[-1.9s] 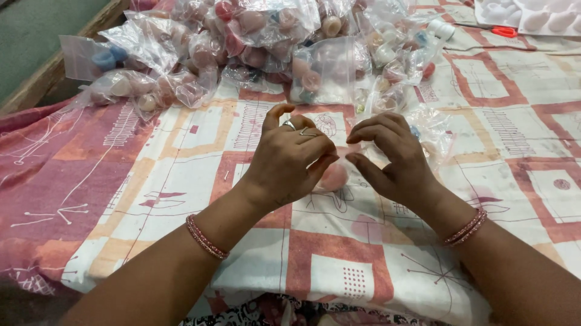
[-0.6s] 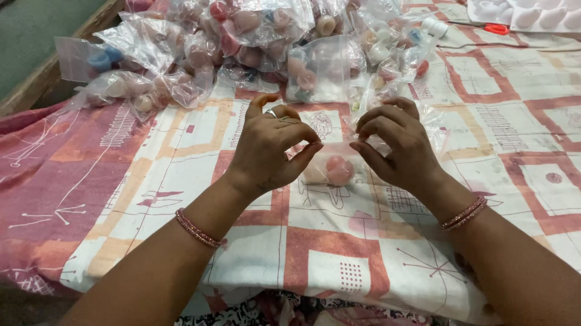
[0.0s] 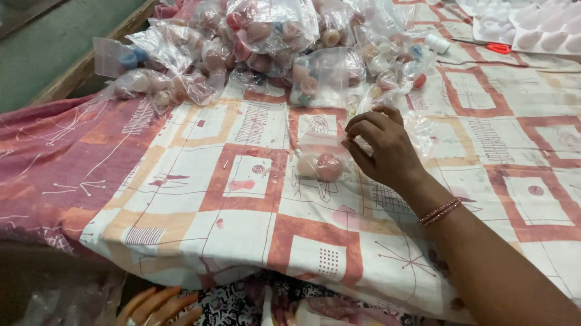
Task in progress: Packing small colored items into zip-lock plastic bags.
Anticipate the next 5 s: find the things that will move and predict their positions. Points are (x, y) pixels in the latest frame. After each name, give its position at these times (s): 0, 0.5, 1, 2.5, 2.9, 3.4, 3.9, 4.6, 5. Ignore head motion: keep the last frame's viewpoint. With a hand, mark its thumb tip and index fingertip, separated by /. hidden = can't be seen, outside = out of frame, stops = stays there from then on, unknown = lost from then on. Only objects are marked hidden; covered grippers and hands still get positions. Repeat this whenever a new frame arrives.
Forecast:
zip bag with pink and cream pieces: (320, 158) (327, 166) (323, 161) outside hidden hidden hidden hidden hidden
zip bag with pink and teal pieces: (320, 79) (320, 79) (320, 79) (320, 79) (320, 79) (320, 79) (326, 87) (320, 129) (339, 142)
right hand: (346, 141)/(354, 139) (351, 146)/(359, 142) (345, 144)/(352, 141) (284, 160)/(280, 153) (328, 157)/(321, 147) (333, 157)/(331, 151) (337, 139)/(343, 131) (351, 121)/(358, 103) (370, 114)/(369, 110)

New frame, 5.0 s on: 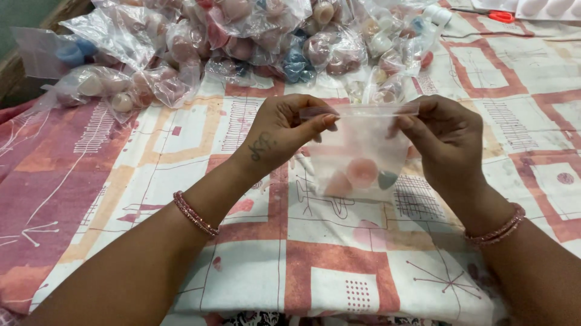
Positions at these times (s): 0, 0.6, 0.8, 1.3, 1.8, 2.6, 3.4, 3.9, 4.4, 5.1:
zip bag with pink and teal pieces: (358, 156) (347, 154) (347, 154) (361, 163) (358, 166) (357, 166) (345, 160) (347, 151) (344, 145) (344, 143)
left hand: (332, 122)/(335, 119) (337, 125)/(330, 121) (345, 133)/(337, 122) (357, 141)/(350, 139) (354, 144)/(348, 142) (352, 143)/(347, 142) (341, 132)/(329, 133) (331, 126)/(318, 124) (323, 118)/(318, 117) (315, 107)/(318, 114)
right hand: (402, 122)/(400, 118) (393, 127)/(397, 120) (388, 128)/(396, 125) (374, 138)/(385, 134) (366, 145)/(378, 141) (367, 148)/(380, 144) (383, 130)/(393, 125) (392, 119)/(402, 118) (389, 120)/(391, 118) (396, 117)/(390, 119)

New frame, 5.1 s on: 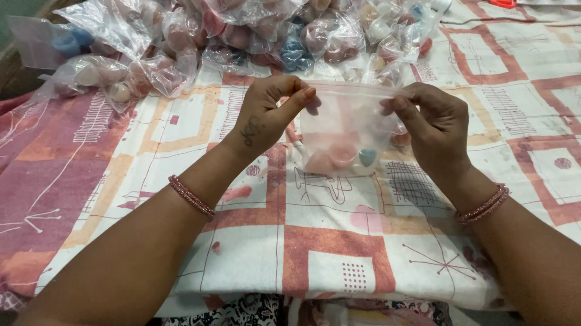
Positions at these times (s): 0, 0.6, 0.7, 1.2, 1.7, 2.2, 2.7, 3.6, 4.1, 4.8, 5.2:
zip bag with mauve and cream pieces: (364, 110) (364, 110) (364, 110) (364, 110) (364, 110) (364, 110) (364, 110) (364, 110) (364, 110) (414, 99) (378, 98)
left hand: (314, 93)/(317, 100) (306, 91)/(309, 78) (311, 95)/(317, 83) (312, 95)/(307, 90) (304, 89)/(315, 82) (319, 116)/(318, 105) (326, 118)/(322, 100) unknown
right hand: (395, 102)/(389, 105) (386, 108)/(392, 101) (381, 112)/(379, 97) (378, 107)/(386, 103) (385, 106)/(391, 99) (369, 118)/(368, 104) (376, 113)/(374, 105) (356, 125)/(355, 114) (498, 55)/(484, 53) (435, 75)/(437, 80) (424, 73)/(408, 82)

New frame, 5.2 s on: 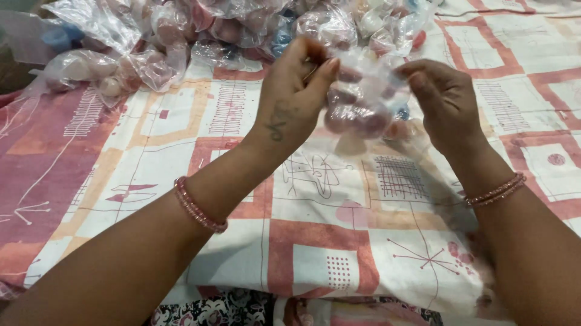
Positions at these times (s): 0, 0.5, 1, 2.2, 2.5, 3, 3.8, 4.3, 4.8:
zip bag with mauve and cream pieces: (360, 107) (296, 158) (299, 152) (319, 159) (322, 159) (324, 161) (322, 156) (317, 144) (308, 145)
left hand: (335, 64)/(335, 67) (265, 108)/(271, 109) (285, 119)/(290, 114) (308, 146)/(302, 142) (311, 148)/(304, 142) (313, 151)/(308, 146) (306, 141)/(299, 140) (296, 125)/(287, 117) (290, 117)/(287, 116)
right hand: (410, 78)/(395, 86) (328, 148)/(320, 131) (332, 141)/(330, 137) (330, 143)/(336, 134) (327, 143)/(337, 134) (324, 149)/(333, 140) (331, 140)/(336, 132) (328, 157)/(317, 126) (331, 152)/(323, 138)

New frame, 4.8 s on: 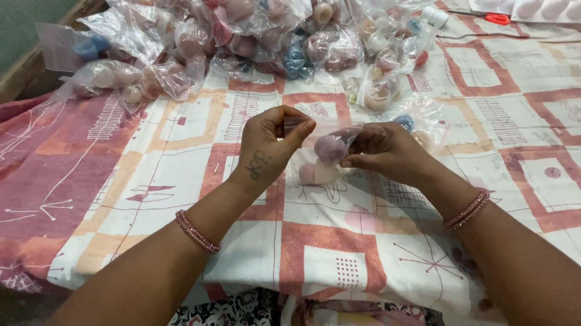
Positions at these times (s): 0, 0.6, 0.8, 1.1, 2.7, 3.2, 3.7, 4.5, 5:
zip bag with mauve and cream pieces: (325, 154) (321, 149) (322, 151) (331, 147) outside hidden hidden hidden hidden
zip bag with blue and brown pieces: (418, 124) (418, 124) (418, 124) (418, 124) (418, 124) (418, 124) (418, 124) (398, 124) (317, 119)
left hand: (313, 127)/(309, 125) (313, 132)/(323, 138) (315, 134)/(326, 137) (322, 137)/(328, 127) outside outside (44, 124)/(26, 115) (325, 165)/(333, 129) (323, 146)/(316, 116)
right hand: (348, 161)/(340, 147) (363, 135)/(354, 113) (359, 142)/(350, 131) (365, 138)/(362, 131) unknown

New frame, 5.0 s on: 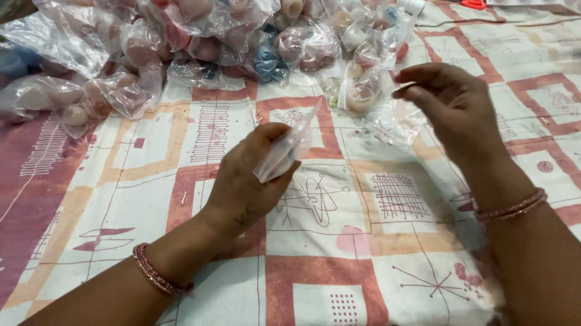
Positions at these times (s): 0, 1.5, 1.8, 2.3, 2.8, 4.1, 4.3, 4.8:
zip bag with blue and brown pieces: (286, 149) (291, 169) (289, 171) (251, 200) stops
zip bag with pink, purple and white pieces: (363, 91) (366, 97) (368, 99) (336, 104) (316, 107) (317, 162) stops
zip bag with tiny green pieces: (332, 93) (332, 93) (332, 93) (332, 93) (332, 93) (332, 93) (332, 93) (371, 90)
left hand: (300, 166)/(289, 133) (312, 200)/(325, 185) (312, 199)/(327, 185) (307, 189)/(298, 172) (274, 143)/(276, 141) (285, 163)/(280, 160) stops
right hand: (407, 94)/(401, 81) (373, 127)/(371, 102) (362, 123)/(365, 99) (355, 142)/(355, 121) (341, 153)/(344, 139) (368, 115)/(364, 100) (352, 131)/(349, 107) (407, 96)/(402, 84)

